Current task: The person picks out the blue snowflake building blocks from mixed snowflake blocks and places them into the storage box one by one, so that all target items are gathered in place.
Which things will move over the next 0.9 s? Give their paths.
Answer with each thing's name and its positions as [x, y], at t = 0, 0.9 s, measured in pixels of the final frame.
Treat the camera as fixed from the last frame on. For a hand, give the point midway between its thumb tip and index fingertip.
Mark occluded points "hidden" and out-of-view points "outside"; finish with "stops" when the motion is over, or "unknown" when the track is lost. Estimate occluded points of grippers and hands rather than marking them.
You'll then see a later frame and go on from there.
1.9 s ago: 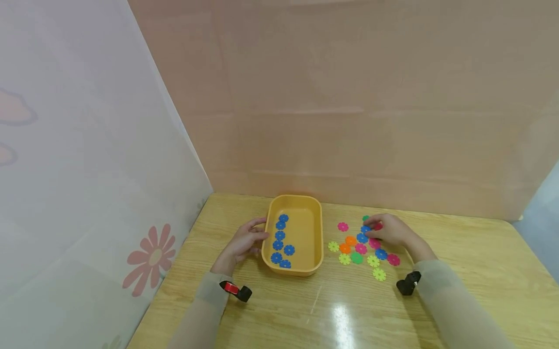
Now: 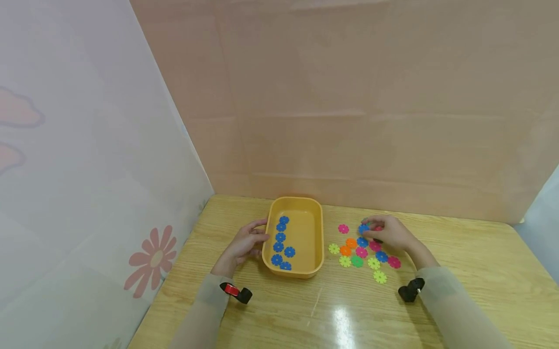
blue snowflake block: [363, 229] [337, 222]
right hand: [368, 231] [342, 225]

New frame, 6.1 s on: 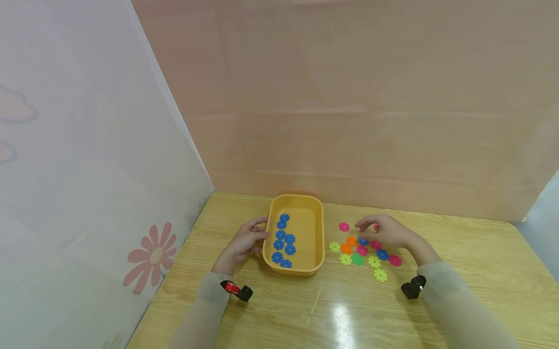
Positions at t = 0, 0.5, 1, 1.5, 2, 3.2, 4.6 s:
blue snowflake block: [363, 240] [363, 240] [363, 240] [363, 239] [363, 240] [355, 228] [304, 213]

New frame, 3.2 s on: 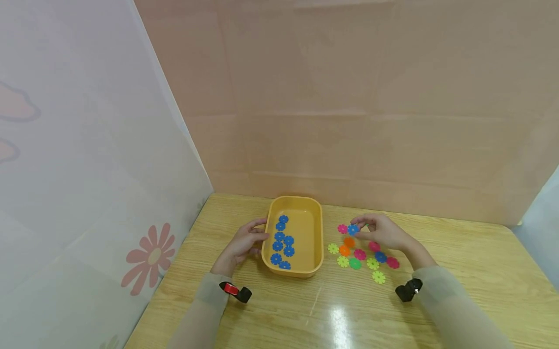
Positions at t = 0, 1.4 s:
blue snowflake block: [354, 230] [303, 215]
right hand: [358, 233] [308, 218]

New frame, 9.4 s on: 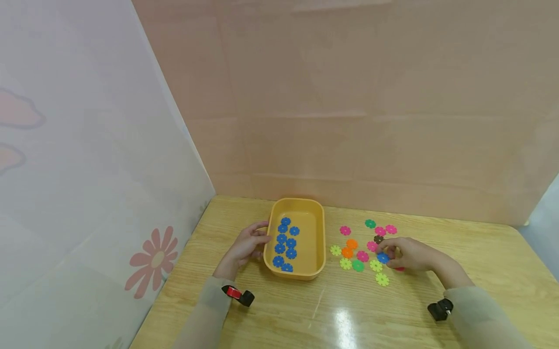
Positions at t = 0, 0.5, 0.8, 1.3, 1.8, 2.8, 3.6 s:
blue snowflake block: [383, 258] [384, 257] [385, 258] [385, 256] [383, 253] [359, 232] [329, 217]
right hand: [388, 264] [388, 264] [389, 264] [389, 262] [388, 258] [364, 237] [333, 221]

